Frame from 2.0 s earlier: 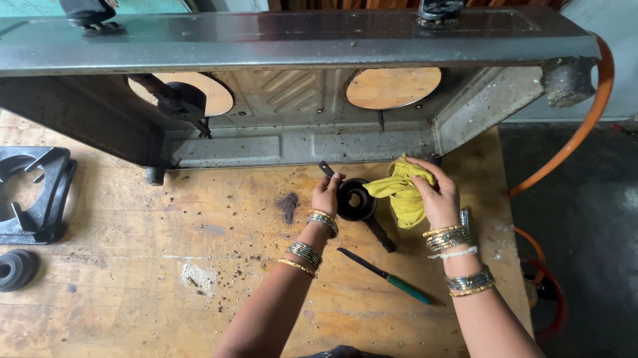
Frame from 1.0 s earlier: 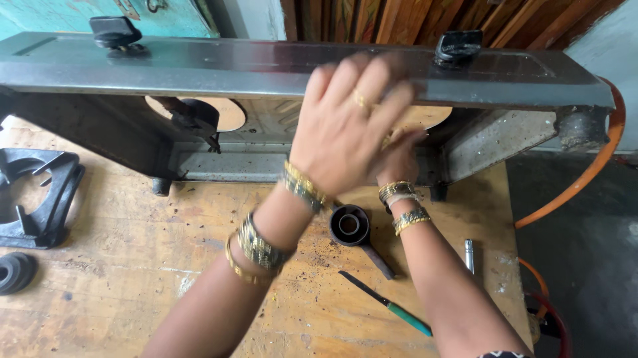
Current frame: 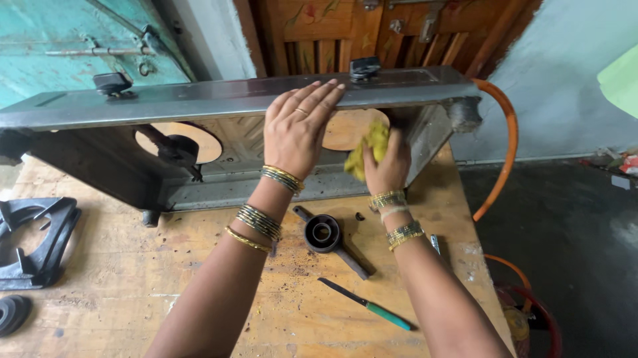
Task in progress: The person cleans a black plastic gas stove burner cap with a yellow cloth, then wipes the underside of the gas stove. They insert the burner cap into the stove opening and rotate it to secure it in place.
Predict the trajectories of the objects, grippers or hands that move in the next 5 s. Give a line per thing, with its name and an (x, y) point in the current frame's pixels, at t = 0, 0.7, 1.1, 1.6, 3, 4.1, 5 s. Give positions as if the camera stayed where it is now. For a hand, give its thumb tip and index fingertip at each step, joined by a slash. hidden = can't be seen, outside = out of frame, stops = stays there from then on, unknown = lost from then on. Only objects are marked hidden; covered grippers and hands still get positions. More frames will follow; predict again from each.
yellow cloth: (367, 150) (355, 126) (342, 146) (341, 139) (344, 182) (428, 125) (385, 130)
left hand: (329, 110)/(341, 82) (336, 116)/(345, 88) (331, 119)/(342, 89) (330, 116)/(340, 87) (326, 121)/(342, 89) (325, 121)/(340, 91) (331, 124)/(336, 91)
right hand: (365, 146)/(385, 130) (352, 115)/(381, 105) (324, 165)/(322, 152) (353, 138)/(342, 126) (349, 189)/(337, 176) (422, 141)/(434, 125) (386, 121)/(403, 107)

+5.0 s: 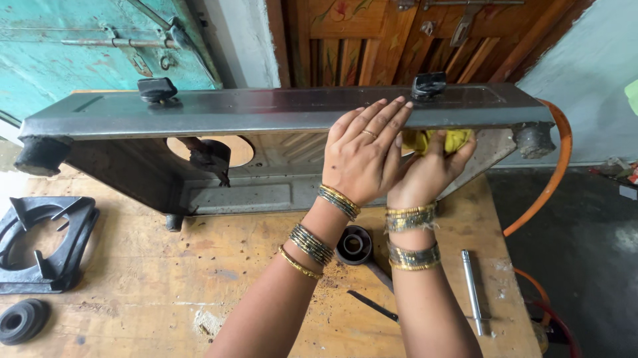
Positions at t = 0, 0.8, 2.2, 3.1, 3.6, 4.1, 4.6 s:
yellow cloth: (439, 140) (335, 149) hidden (329, 156) (307, 178) (309, 171) (367, 210)
right hand: (442, 131)/(461, 117) (323, 158)/(325, 136) (379, 177)/(381, 171) (331, 177)/(334, 153) (312, 192)/(312, 177) (313, 183)/(308, 166) (399, 215)/(391, 204)

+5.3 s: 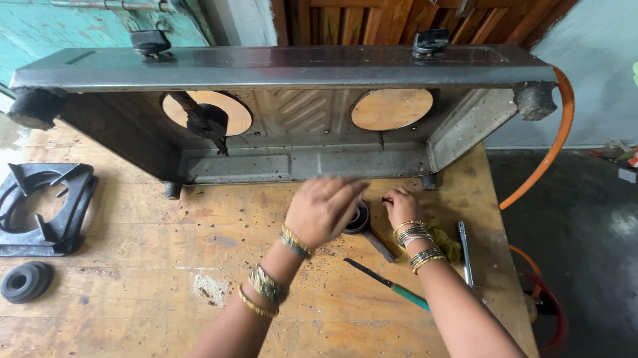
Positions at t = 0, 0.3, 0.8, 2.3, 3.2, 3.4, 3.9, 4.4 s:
black burner cap with tube: (358, 218) (358, 218) (358, 218) (403, 156) (404, 173) (403, 169) (401, 155) (402, 138)
small dark nut: (385, 200) (389, 201) (378, 231) (329, 206) (334, 211) (332, 211) (334, 215) (333, 216)
left hand: (361, 195)/(367, 178) (337, 222)/(342, 214) (372, 233)/(372, 223) (323, 206)/(325, 208) (327, 211)/(329, 213) (325, 212)/(327, 214) (327, 215)/(329, 218) (326, 217)/(328, 219)
right hand: (385, 202)/(387, 197) (397, 204)/(387, 205) (387, 224)/(381, 235) (379, 163)/(421, 131) (426, 161)/(384, 163) (422, 159)/(382, 162) (426, 141)/(381, 147) (420, 124)/(383, 130)

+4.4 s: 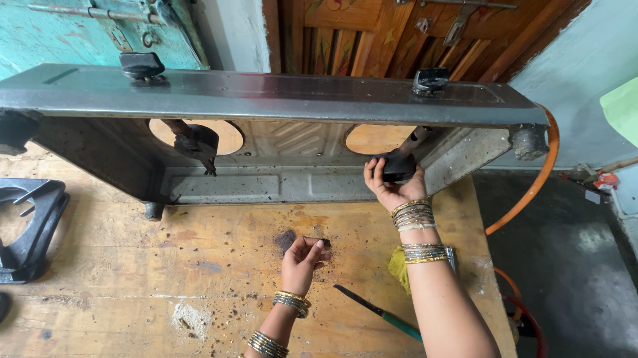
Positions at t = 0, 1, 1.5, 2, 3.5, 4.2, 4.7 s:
black burner cap with tube: (397, 166) (396, 164) (395, 161) (394, 161) (373, 165) (372, 158) (386, 155)
small dark nut: (326, 243) (328, 245) (326, 245) (331, 227) hidden hidden hidden
left hand: (319, 243)/(320, 245) (320, 245)/(322, 247) (319, 244)/(319, 248) (324, 227)/(326, 228) (385, 148)/(378, 142) (385, 142)/(368, 146) (384, 142)/(370, 139)
right hand: (415, 154)/(378, 158) (414, 151)/(380, 156) (418, 148)/(374, 158) (418, 146)/(374, 159) (367, 176)/(366, 181) (366, 169)/(365, 169) (404, 158)/(407, 156)

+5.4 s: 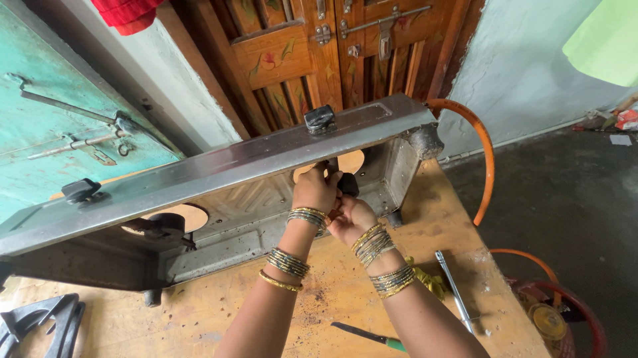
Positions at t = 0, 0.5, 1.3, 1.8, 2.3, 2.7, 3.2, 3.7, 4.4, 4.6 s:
left hand: (340, 172)/(329, 166) (340, 174)/(326, 168) (340, 154)/(334, 156) (337, 157)/(336, 153) (340, 174)/(327, 163) stops
right hand: (339, 191)/(338, 193) (348, 205)/(343, 204) (339, 193)/(337, 198) (337, 193)/(336, 200) (338, 194)/(338, 202) (353, 223)/(354, 219) (346, 204)/(347, 200) (338, 200)/(342, 198) stops

